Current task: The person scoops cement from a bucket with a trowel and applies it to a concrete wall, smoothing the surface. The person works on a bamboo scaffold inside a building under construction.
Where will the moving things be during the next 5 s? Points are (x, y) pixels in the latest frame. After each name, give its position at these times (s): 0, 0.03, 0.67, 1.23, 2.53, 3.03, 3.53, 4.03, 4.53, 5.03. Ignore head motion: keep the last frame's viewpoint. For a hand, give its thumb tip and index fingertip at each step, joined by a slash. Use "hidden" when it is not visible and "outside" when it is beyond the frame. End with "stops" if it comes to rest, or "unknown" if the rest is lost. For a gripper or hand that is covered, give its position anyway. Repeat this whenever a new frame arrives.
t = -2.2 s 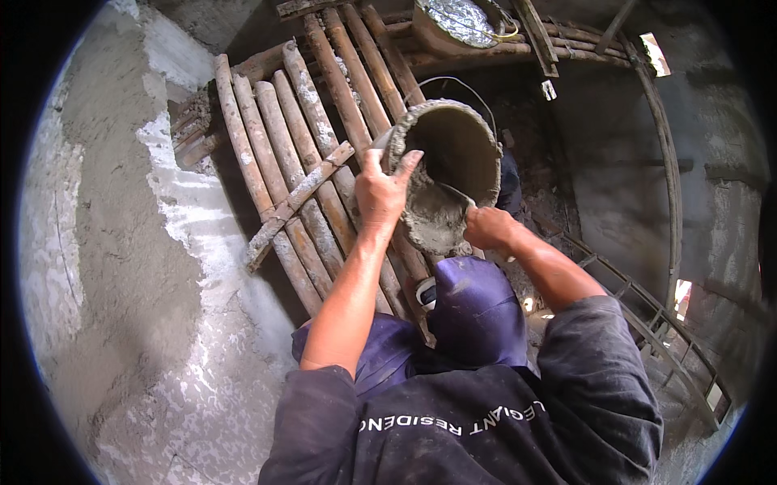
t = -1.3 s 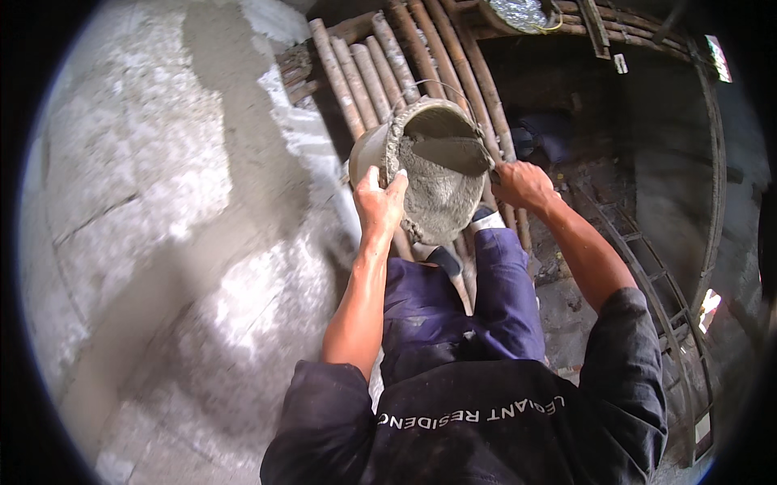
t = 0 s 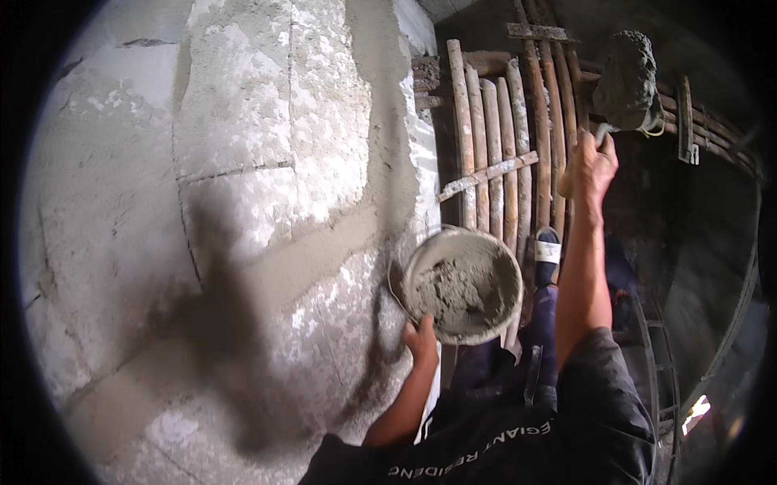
cement-caked bucket with wire handle: (463, 286) (463, 287) (463, 269) (496, 241) (454, 292) (489, 257) (507, 267) (470, 242) (449, 287) (457, 262)
metal trowel with wooden handle: (617, 109) (607, 103) (519, 255) (487, 275) (490, 264) (494, 272) (479, 288) (523, 243) (522, 20) (500, 246)
left hand: (427, 316)/(420, 310) (429, 318)/(421, 312) (428, 284)/(420, 283) (450, 241)/(439, 243) (412, 307)/(403, 302) (453, 253)/(438, 252) (459, 255)/(443, 260) (422, 254)/(411, 241) (417, 305)/(412, 303) (408, 277)/(400, 272)
right hand: (580, 140)/(580, 145) (572, 128)/(574, 131) (542, 283)/(547, 280) (508, 310)/(511, 302) (507, 317)/(512, 304) (522, 294)/(526, 289) (502, 321)/(503, 307) (537, 295)/(530, 291) (480, 62)/(484, 63) (526, 291)/(532, 283)

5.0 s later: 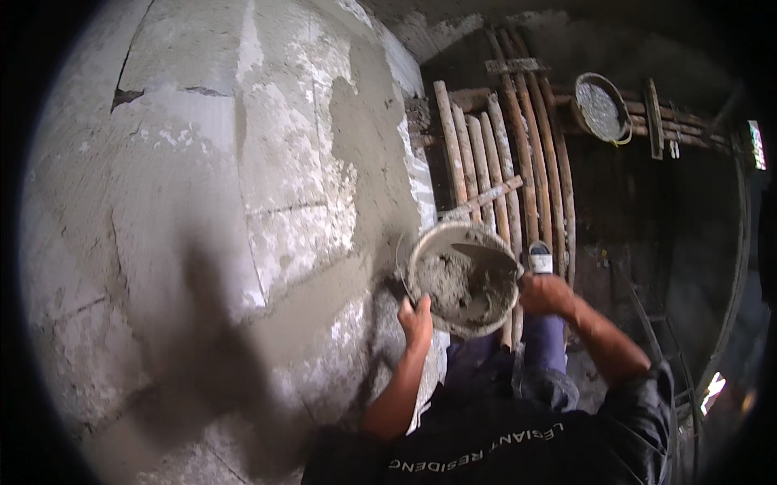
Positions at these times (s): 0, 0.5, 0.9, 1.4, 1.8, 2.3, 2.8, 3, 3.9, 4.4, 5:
cement-caked bucket with wire handle: (464, 278) (483, 270) (495, 283) (501, 273) (471, 265) (458, 309) (477, 296) (481, 288) (498, 291) (487, 274) (456, 309)
metal trowel with wooden handle: (498, 261) (513, 236) (527, 249) (483, 297) (547, 224) (360, 280) (493, 269) (457, 311) (533, 266) (481, 298) (554, 188)
left hand: (424, 294)/(417, 291) (439, 267)/(430, 265) (469, 279)/(455, 279) (449, 276)/(441, 276) (428, 283)/(413, 276) (418, 326)/(420, 324) (434, 307)/(427, 299) (427, 284)/(426, 277) (481, 294)/(468, 296) (434, 280)/(425, 270) (418, 326)/(415, 322)
right hand: (524, 295)/(528, 288) (522, 264)/(526, 260) (544, 271)/(545, 265) (499, 330)/(500, 322) (550, 276)/(544, 274) (367, 300)/(371, 289) (514, 311)/(516, 309) (482, 330)/(486, 321) (544, 299)/(548, 297) (505, 341)/(503, 333) (518, 230)/(523, 232)

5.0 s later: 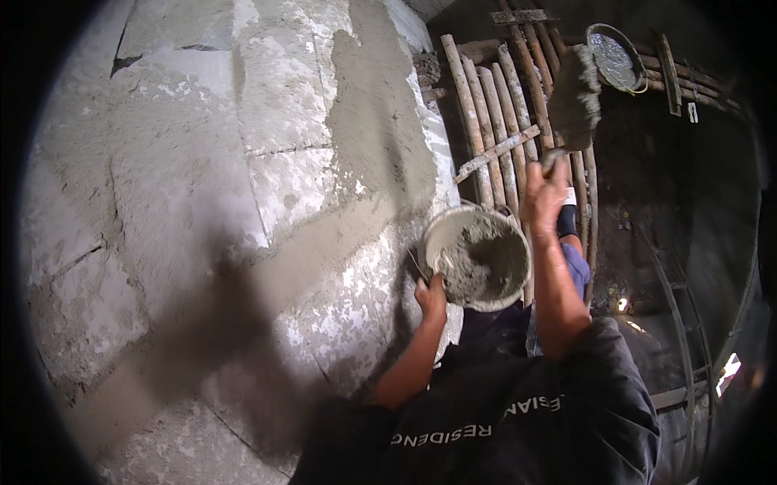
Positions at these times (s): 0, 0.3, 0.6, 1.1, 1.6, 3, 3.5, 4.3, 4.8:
cement-caked bucket with wire handle: (476, 257) (468, 277) (481, 267) (480, 261) (480, 251) (567, 156) (577, 140) (628, 115) (518, 150)
metal trowel with wooden handle: (571, 121) (364, 276) (437, 185) (382, 243) (578, 96) (567, 131) (544, 197) (603, 176) (566, 147)
left hand: (437, 275)/(434, 273) (431, 294)/(423, 293) (440, 290)/(437, 290) (445, 282)/(431, 285) (451, 266)/(445, 267) (529, 140)/(509, 145) (511, 118)/(506, 118) (634, 131)/(620, 132) (468, 160)/(453, 159)
right hand: (536, 165)/(541, 168) (392, 279)/(394, 275) (425, 218)/(434, 217) (389, 301)/(394, 292) (530, 118)/(532, 124) (587, 172)/(588, 172) (572, 223)/(562, 207) (615, 207)/(614, 203) (602, 196)/(595, 200)

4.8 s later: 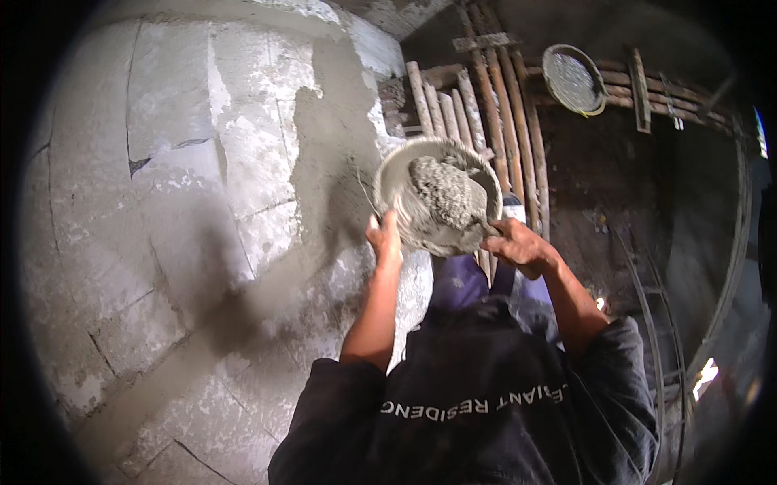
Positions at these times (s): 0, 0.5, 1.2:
cement-caked bucket with wire handle: (437, 198) (424, 238) (421, 214)
metal trowel with wooden handle: (464, 204) (492, 70) (447, 203)
left hand: (392, 212)/(385, 207) (398, 257)/(392, 260) (388, 225)/(385, 226)
right hand: (490, 245)/(490, 244) (463, 98)/(468, 100) (460, 234)/(465, 230)

